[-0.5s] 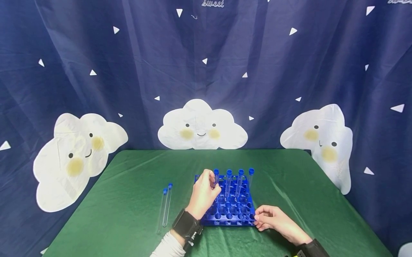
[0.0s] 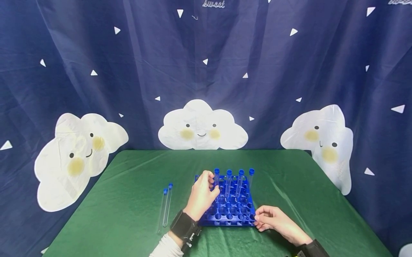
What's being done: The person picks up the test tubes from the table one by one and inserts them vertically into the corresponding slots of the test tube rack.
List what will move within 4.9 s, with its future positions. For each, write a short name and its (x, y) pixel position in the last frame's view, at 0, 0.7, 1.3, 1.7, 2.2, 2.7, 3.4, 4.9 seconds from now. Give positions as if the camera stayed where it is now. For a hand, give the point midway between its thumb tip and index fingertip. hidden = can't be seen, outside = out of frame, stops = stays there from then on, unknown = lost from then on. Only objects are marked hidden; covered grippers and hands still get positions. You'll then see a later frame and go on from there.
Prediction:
clear test tube with blue cap: (168, 205) hidden hidden hidden (172, 202) (176, 197) (183, 184) (205, 186)
left hand: (215, 183) (188, 181) (172, 193) (170, 194) (171, 194) (177, 190) (183, 176) (204, 179)

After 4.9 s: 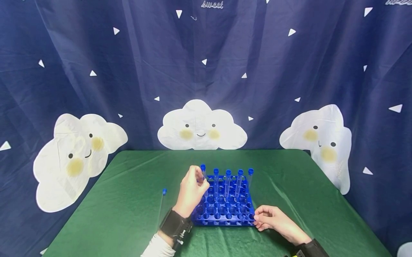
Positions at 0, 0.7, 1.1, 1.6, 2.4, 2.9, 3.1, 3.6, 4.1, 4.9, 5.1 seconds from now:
clear test tube with blue cap: (161, 211) (161, 211) (161, 211) (161, 211) (162, 210) (163, 210) (165, 209) (171, 197) (178, 189) (192, 186) (193, 186)
left hand: (203, 179) (204, 183) (203, 183) (188, 185) (162, 199) (162, 202) (164, 202) (172, 189) (178, 181) (188, 177) (189, 178)

